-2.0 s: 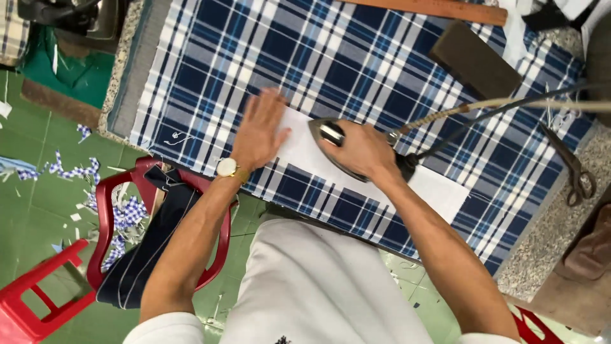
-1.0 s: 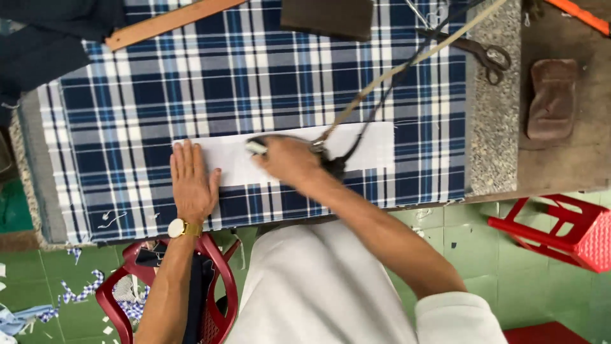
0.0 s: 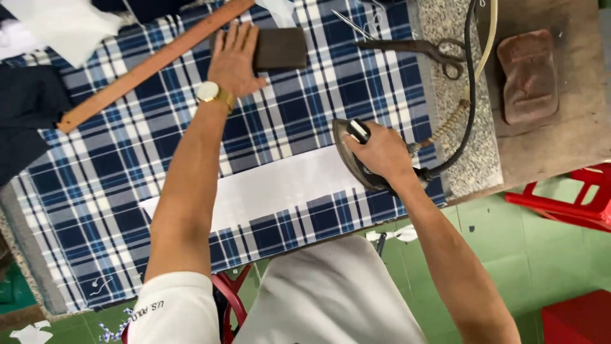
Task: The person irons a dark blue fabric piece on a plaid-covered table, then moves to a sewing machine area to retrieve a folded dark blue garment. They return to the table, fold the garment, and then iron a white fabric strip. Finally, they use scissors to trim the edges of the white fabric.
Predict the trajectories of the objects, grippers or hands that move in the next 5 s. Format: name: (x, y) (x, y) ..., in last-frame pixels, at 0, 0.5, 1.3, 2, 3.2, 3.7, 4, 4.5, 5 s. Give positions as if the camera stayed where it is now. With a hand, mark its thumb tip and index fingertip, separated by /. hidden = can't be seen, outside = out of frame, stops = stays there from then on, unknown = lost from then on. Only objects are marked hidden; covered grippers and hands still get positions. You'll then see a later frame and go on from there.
steam iron with black handle: (370, 158) (369, 160) (285, 193) (146, 221) (358, 166) (360, 162) (343, 175) (219, 219) (297, 181)
dark rectangular block: (262, 50) (276, 140) (140, 208) (76, 231) (169, 200) (224, 183) (145, 202) stops
left hand: (267, 78)/(257, 27) (285, 169)/(261, 134) (166, 220)/(132, 209) (109, 238)/(66, 236) (190, 221)/(170, 202) (240, 205)/(222, 181) (170, 216)/(140, 202) stops
right hand: (346, 137)/(362, 145) (339, 138)/(359, 146) (250, 192)/(274, 181) (91, 252)/(124, 235) (341, 133)/(363, 150) (347, 128)/(362, 146) (318, 146)/(338, 158) (170, 236)/(197, 218) (267, 170)/(290, 169)

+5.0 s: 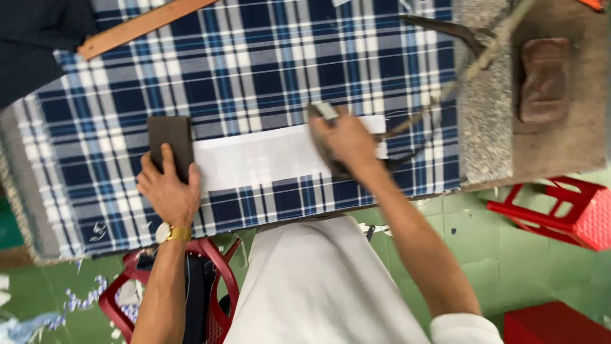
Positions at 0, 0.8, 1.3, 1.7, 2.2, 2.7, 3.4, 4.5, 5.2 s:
steam iron with black handle: (336, 143) (344, 152) (223, 175) (171, 172) (285, 164) (399, 141) (505, 147) hidden (564, 95)
dark rectangular block: (171, 149) (182, 141) (157, 151) (101, 175) (96, 179) (185, 154) (376, 125) (293, 38) (293, 38)
white fabric strip: (277, 156) (277, 156) (277, 156) (277, 156) (277, 156) (277, 156) (277, 156) (291, 153) (288, 155)
left hand: (193, 165)/(165, 146) (192, 165)/(164, 147) (167, 177)/(140, 158) (126, 190)/(82, 179) (126, 189)/(89, 181) (213, 169)/(182, 151) (402, 144)/(384, 117) (223, 167)/(215, 161) (185, 156)/(182, 144)
right hand: (311, 126)/(328, 131) (325, 131)/(341, 132) (184, 181)/(213, 169) (121, 192)/(148, 175) (239, 155)/(255, 161) (374, 117)/(388, 123) (482, 131)/(492, 141) unknown

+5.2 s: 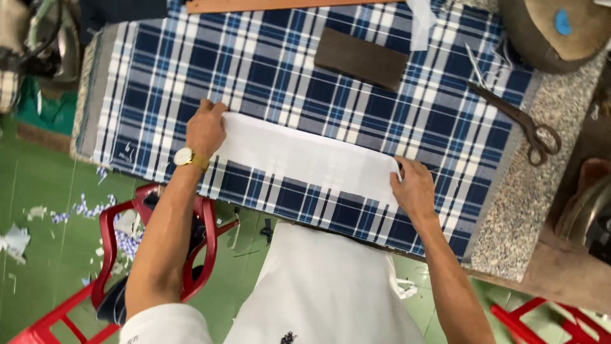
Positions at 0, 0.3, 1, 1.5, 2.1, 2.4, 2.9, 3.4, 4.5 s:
white fabric strip: (307, 159) (309, 150) (321, 153) (332, 153) (332, 153) (332, 153) (332, 153) (321, 152) (323, 150)
large tailor scissors: (521, 119) (521, 119) (521, 119) (515, 121) (518, 119) (533, 152) (401, 219) (229, 222) (224, 198)
left hand: (221, 120)/(224, 109) (217, 113)/(220, 109) (234, 159)/(236, 154) (321, 174)/(319, 152) (408, 217)/(410, 189) (290, 208)/(273, 194) (217, 172)/(211, 163) (211, 159)/(211, 150) (215, 154)/(219, 159)
right hand: (394, 174)/(397, 158) (397, 170)/(402, 166) (445, 189)/(439, 185) (529, 165)/(535, 143) (535, 162)/(535, 143) (538, 186)/(553, 168) (408, 251)/(393, 227) (219, 245)/(227, 232) (206, 216)/(217, 210)

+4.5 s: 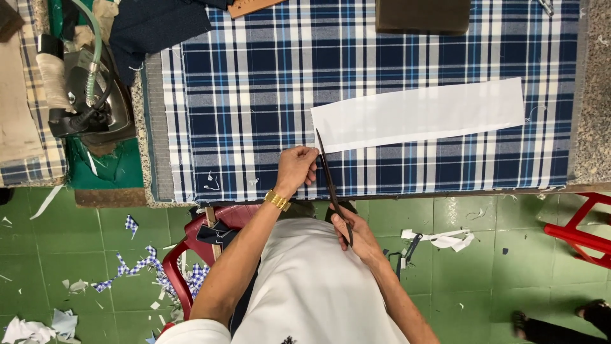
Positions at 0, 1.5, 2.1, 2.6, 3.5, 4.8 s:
white fabric strip: (418, 114) (420, 115) (415, 115) (415, 115) (421, 113) (357, 116)
large tailor scissors: (333, 194) (328, 172) (392, 209) (516, 199) (553, 167) (563, 166)
left hand: (316, 152)/(318, 157) (316, 152)/(318, 158) (174, 164)/(157, 163) (357, 146)/(341, 123) (374, 139)/(363, 125) (445, 161)/(440, 124)
right hand: (333, 215)/(331, 209) (327, 189)/(324, 192) (384, 234)/(382, 219) (503, 222)/(484, 217) (530, 193)/(522, 189) (546, 194)/(532, 187)

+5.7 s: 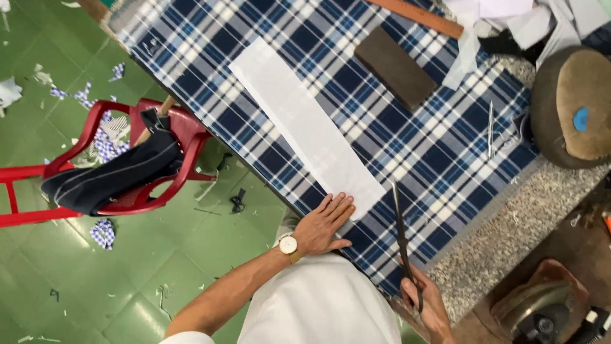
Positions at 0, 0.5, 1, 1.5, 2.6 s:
large tailor scissors: (403, 248) (412, 254) (414, 260) (413, 242) (405, 232)
left hand: (352, 245)/(355, 208) (364, 245)/(372, 212) (342, 241)/(351, 216) stops
right hand: (402, 275)/(400, 256) (412, 283)/(407, 265) (418, 292)/(422, 274) (418, 274)/(423, 257) (404, 260)/(411, 249)

